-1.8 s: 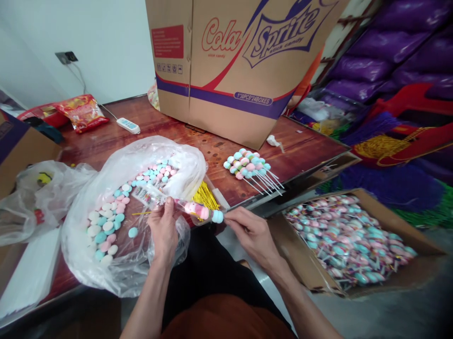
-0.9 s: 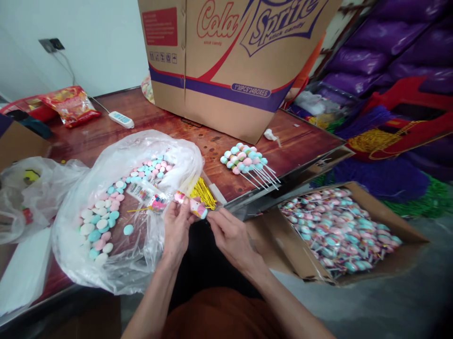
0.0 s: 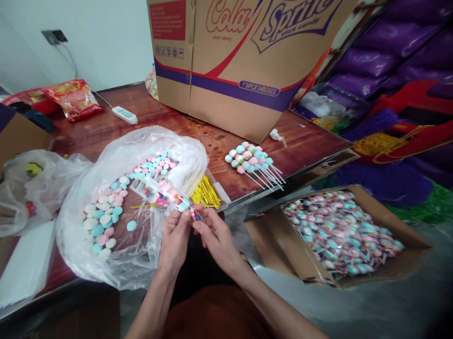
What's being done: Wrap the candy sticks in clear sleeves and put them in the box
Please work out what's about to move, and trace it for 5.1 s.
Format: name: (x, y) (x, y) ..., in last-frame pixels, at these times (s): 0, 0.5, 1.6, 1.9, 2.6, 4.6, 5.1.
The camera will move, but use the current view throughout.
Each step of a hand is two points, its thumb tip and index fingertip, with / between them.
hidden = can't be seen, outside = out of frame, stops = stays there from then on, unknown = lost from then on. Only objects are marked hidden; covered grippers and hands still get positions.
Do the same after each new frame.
pastel marshmallow candy stick: (177, 200) (163, 191) (197, 188) (195, 188) (208, 190) hidden hidden
clear printed sleeve: (178, 201) (164, 194) (196, 190) (195, 190) (207, 191) hidden hidden
gold twist tie: hidden hidden (185, 205) (183, 203) (200, 210) hidden hidden
clear printed sleeve: hidden hidden hidden hidden hidden (155, 193) (186, 202)
left hand: (193, 210)/(196, 209) (175, 209)/(177, 209) (192, 208)/(189, 211) (191, 204)/(188, 212) (201, 209)/(202, 212) (154, 193)/(152, 192) (196, 201)/(195, 199)
right hand: (195, 219)/(194, 223) (208, 203)/(206, 209) (193, 206)/(198, 216) (195, 207)/(196, 215) (203, 209)/(207, 215) (302, 214)/(304, 226) (200, 211)/(198, 205)

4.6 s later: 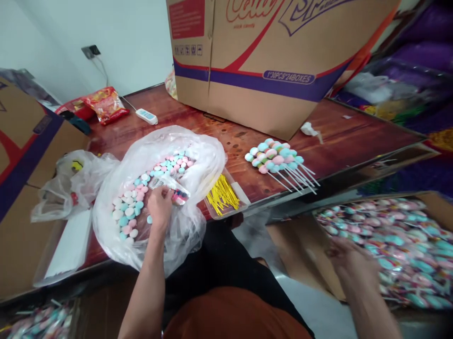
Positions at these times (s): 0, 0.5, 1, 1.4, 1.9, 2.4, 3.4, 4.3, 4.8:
pastel marshmallow candy stick: (256, 163) (256, 163) (256, 163) (256, 163) (256, 163) (256, 164) (237, 209) (236, 212) (235, 215)
clear printed sleeve: (172, 190) (200, 201) (219, 206) (224, 207) (217, 196) (205, 192) (200, 200) stops
left hand: (170, 191)/(169, 189) (210, 201)/(209, 199) (211, 200)/(212, 200) (220, 200)/(218, 205) (207, 193)/(205, 203) (197, 190)/(191, 198) (190, 191)/(190, 199) (184, 191)/(188, 196) (193, 190)/(191, 196)
right hand: (338, 224)/(341, 239) (214, 211)/(212, 205) (227, 208)/(230, 214) (244, 204)/(242, 221) (267, 175)/(260, 181) (281, 179)/(274, 182) (270, 219)/(262, 227) (270, 226)/(260, 227) (266, 228)/(258, 230)

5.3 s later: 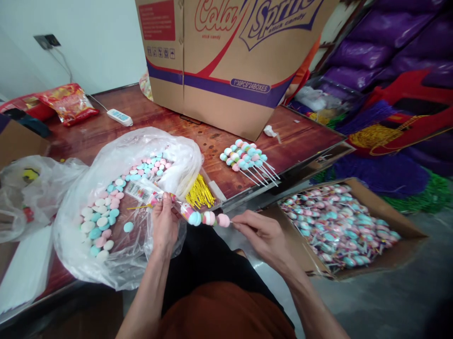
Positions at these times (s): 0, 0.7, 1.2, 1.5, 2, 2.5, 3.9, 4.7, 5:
pastel marshmallow candy stick: (209, 218) (211, 210) (211, 210) (208, 210) (210, 210) (219, 196) (187, 194) (215, 200) (211, 210)
clear printed sleeve: (178, 205) (175, 200) (175, 202) (173, 201) (174, 201) (178, 200) (189, 211) (176, 198) (176, 198)
left hand: (171, 192)/(172, 197) (164, 191)/(166, 196) (165, 191)/(168, 198) (166, 191)/(168, 198) (163, 192)/(167, 197) (175, 196)/(178, 198) (183, 205)/(185, 209) (168, 194)/(168, 197) (170, 194)/(169, 198)
right hand: (237, 223)/(231, 228) (238, 221)/(231, 223) (241, 222)/(232, 220) (237, 225)/(228, 223) (234, 223)/(230, 227) (228, 216)/(226, 220) (201, 212)/(200, 216) (228, 220)/(222, 223) (235, 228)/(227, 227)

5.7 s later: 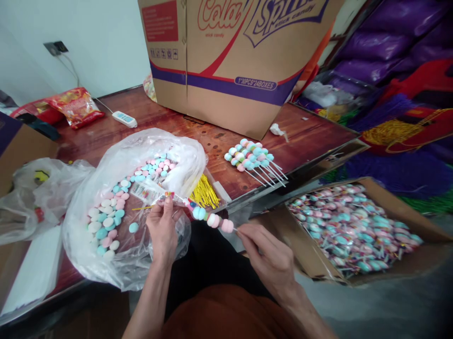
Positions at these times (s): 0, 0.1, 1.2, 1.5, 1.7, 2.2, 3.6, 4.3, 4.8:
pastel marshmallow candy stick: (213, 220) (213, 221) (217, 217) (217, 218) (213, 215) (208, 217) (202, 212) (187, 207) (177, 202)
clear printed sleeve: (181, 201) (182, 201) (185, 204) (185, 204) (188, 203) (189, 205) (191, 204) (185, 205) (179, 204)
left hand: (172, 197)/(171, 204) (174, 197)/(173, 204) (180, 199)/(177, 202) (182, 199)/(181, 202) (179, 197)/(179, 199) (183, 197)/(182, 203) (194, 199)/(195, 199) (192, 203)/(196, 202) (194, 214)/(199, 210)
right hand: (243, 232)/(237, 234) (242, 232)/(237, 235) (244, 227)/(239, 230) (243, 227)/(237, 230) (240, 228)/(233, 231) (229, 231)/(227, 241) (225, 227)/(216, 227) (210, 225)/(208, 237) (197, 225)/(196, 235)

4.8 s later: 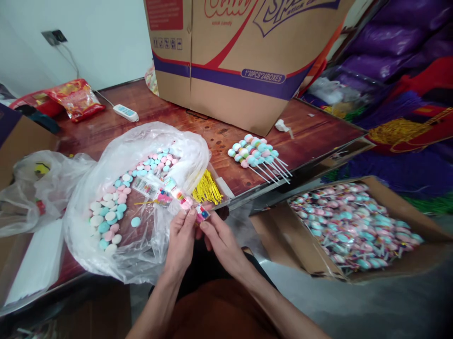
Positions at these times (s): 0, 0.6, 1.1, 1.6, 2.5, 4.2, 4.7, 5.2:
pastel marshmallow candy stick: (180, 197) (165, 194) (176, 186) (198, 185) (209, 190) hidden hidden hidden
clear printed sleeve: (182, 199) (165, 197) (176, 189) (198, 188) (209, 192) hidden hidden hidden
gold twist tie: hidden hidden (211, 185) (192, 206) (202, 211) hidden hidden hidden
clear printed sleeve: hidden hidden hidden hidden hidden hidden (156, 190) (198, 202)
left hand: (198, 209)/(202, 206) (172, 211)/(173, 214) (179, 202)/(178, 209) (197, 208)/(192, 207) (205, 211)/(206, 209) (194, 195)/(197, 194) (151, 189)/(152, 188) (187, 204)/(192, 204)
right hand: (200, 221)/(199, 230) (207, 194)/(203, 195) (213, 189)/(211, 193) (200, 206)/(199, 212) (207, 209)/(207, 214) unknown

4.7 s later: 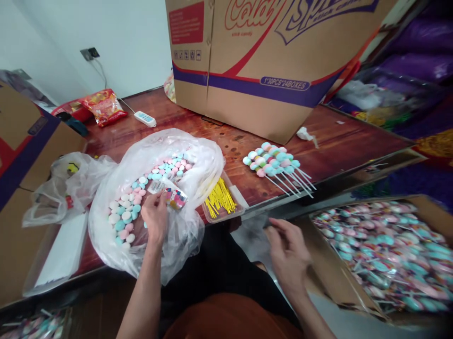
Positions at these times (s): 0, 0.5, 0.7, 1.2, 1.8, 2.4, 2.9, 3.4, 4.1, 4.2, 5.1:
pastel marshmallow candy stick: (260, 161) (260, 161) (260, 161) (260, 161) (260, 161) (245, 195) (244, 209) (239, 214) (235, 211) (234, 211) (226, 214)
clear printed sleeve: (170, 193) (212, 209) (218, 209) (225, 208) (219, 193) (209, 190) (214, 197) (214, 202) stops
left hand: (165, 192)/(166, 191) (201, 211)/(205, 211) (207, 206)/(214, 204) (218, 201)/(213, 208) (209, 188)/(206, 195) (197, 185)/(198, 194) (200, 190)/(202, 195) (201, 195)/(205, 199) (203, 195)/(206, 199) (204, 196)/(204, 199) (212, 197)/(215, 200)
right hand: (272, 228)/(270, 221) (214, 204)/(215, 210) (223, 210)/(223, 216) (242, 206)/(247, 224) (274, 175)/(272, 177) (271, 217)/(265, 218) (274, 228)/(267, 232) (269, 229)/(262, 233) (266, 230)/(255, 231) (264, 231)/(252, 232) (253, 232)/(245, 237)

